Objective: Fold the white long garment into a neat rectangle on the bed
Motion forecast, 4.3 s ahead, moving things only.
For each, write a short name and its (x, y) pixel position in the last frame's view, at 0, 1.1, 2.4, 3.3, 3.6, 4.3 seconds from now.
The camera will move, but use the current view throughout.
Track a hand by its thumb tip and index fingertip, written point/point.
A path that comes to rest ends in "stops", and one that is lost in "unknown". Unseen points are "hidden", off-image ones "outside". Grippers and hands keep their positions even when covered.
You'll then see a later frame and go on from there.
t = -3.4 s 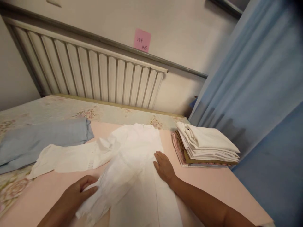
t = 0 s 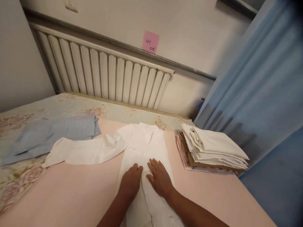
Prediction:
white long-sleeved garment: (143, 167) (134, 170) (137, 170) (126, 164) (129, 157) hidden
left hand: (139, 173)/(141, 173) (112, 170)/(111, 170) (135, 179)/(138, 168) (122, 169)/(123, 158) unknown
right hand: (149, 175)/(148, 164) (150, 174)/(148, 165) (150, 174)/(147, 165) (81, 172)/(82, 165) (93, 145)/(90, 145) unknown

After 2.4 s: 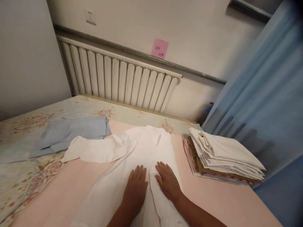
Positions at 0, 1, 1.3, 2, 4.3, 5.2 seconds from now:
white long-sleeved garment: (146, 170) (136, 163) (139, 157) hidden (144, 163) (147, 170)
left hand: (144, 179)/(146, 169) (131, 168)/(132, 158) unknown
right hand: (159, 175)/(155, 166) (95, 168)/(96, 162) (106, 143)/(103, 143) unknown

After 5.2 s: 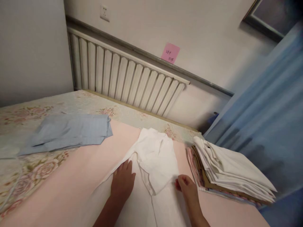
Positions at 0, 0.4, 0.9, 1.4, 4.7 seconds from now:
white long-sleeved garment: (149, 180) (149, 181) (149, 180) (149, 181) (174, 209)
left hand: (131, 171)/(132, 162) (130, 172)/(132, 162) (131, 172)/(135, 163) (130, 181)/(133, 170) outside/(132, 223)
right hand: (176, 176)/(177, 177) (170, 181)/(171, 182) (160, 175)/(162, 177) (167, 172)/(165, 173) (206, 210)/(200, 200)

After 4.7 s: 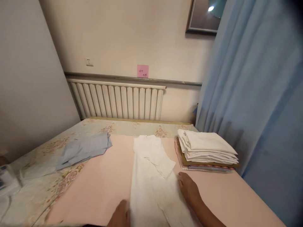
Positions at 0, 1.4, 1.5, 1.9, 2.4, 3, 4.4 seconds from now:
white long-sleeved garment: (154, 183) (153, 165) (154, 166) (154, 168) (153, 174) (154, 181) (154, 181)
left hand: (128, 205)/(127, 196) (142, 153)/(138, 149) (142, 154)/(138, 149) (141, 161)/(139, 155) (142, 173)/(140, 165) (143, 183)/(141, 173) (144, 203)/(144, 189)
right hand: (180, 180)/(176, 175) (161, 188)/(158, 178) (162, 188)/(158, 177) (163, 188)/(158, 176) (163, 187)/(159, 177) stops

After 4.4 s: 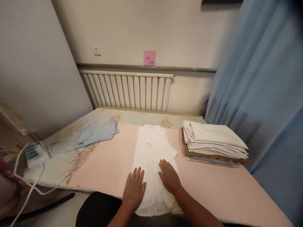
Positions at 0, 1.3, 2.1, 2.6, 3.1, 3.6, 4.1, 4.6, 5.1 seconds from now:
left hand: (143, 182)/(144, 171) (140, 181)/(141, 172) (132, 173)/(134, 165) stops
right hand: (161, 172)/(159, 164) (161, 172)/(159, 164) (168, 163)/(161, 157) (160, 134)/(157, 132) (154, 159)/(154, 161) (165, 159)/(164, 158) (171, 145)/(169, 145) (167, 139)/(165, 138) (169, 142)/(167, 142)

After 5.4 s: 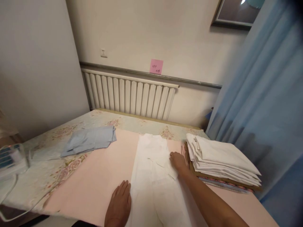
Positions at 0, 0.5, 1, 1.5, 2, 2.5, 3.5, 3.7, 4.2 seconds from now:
white long-sleeved garment: (154, 179) (154, 179) (155, 180) (154, 182) (155, 179) (155, 180) (153, 171) (153, 171) (153, 165)
left hand: (128, 195)/(131, 184) (128, 194)/(131, 184) (128, 194)/(131, 185) (127, 194)/(130, 185) (127, 194)/(130, 185) (127, 194)/(130, 185) (137, 186)/(139, 179) (150, 183)/(153, 178) (155, 187)/(156, 180)
right hand: (172, 158)/(172, 158) (171, 158)/(170, 158) (183, 161)/(179, 162) (176, 179)/(179, 185) (148, 209)/(143, 217) (142, 212)/(135, 207) (150, 202)/(147, 188) (152, 201)/(147, 187) (153, 145)/(150, 146)

